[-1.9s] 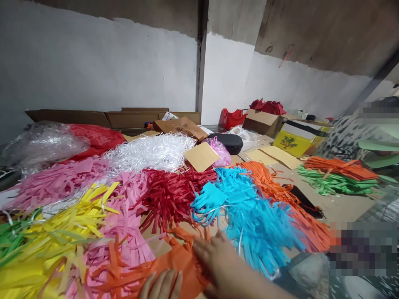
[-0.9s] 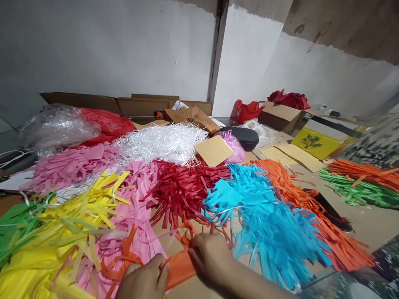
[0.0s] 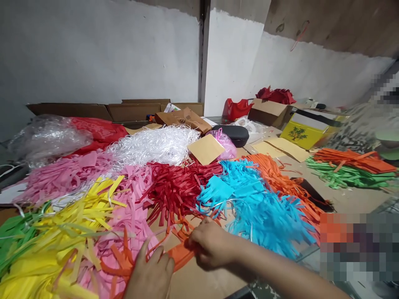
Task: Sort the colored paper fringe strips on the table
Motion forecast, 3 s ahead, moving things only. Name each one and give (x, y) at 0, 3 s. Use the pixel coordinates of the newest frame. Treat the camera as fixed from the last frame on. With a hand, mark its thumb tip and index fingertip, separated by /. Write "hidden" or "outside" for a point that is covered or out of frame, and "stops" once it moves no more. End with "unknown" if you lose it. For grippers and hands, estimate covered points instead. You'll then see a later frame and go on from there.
left hand: (170, 276)/(170, 266) (162, 260)/(169, 262)
right hand: (198, 257)/(188, 250) (198, 244)/(199, 244)

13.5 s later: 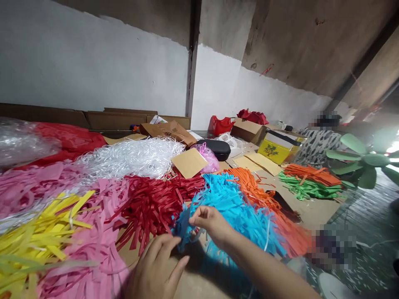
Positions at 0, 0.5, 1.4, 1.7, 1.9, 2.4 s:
blue paper fringe strip: (186, 224) (180, 231) (183, 242) (188, 243) stops
left hand: (186, 252)/(181, 237) (178, 233)/(172, 246) (185, 236)/(177, 250) (181, 236)/(182, 240) (192, 248)/(185, 245) (185, 243)/(182, 251)
right hand: (186, 216)/(194, 222) (175, 258)/(181, 238) (184, 245)/(181, 249) (191, 236)/(190, 240) (192, 231)/(192, 232) (196, 228)/(193, 229)

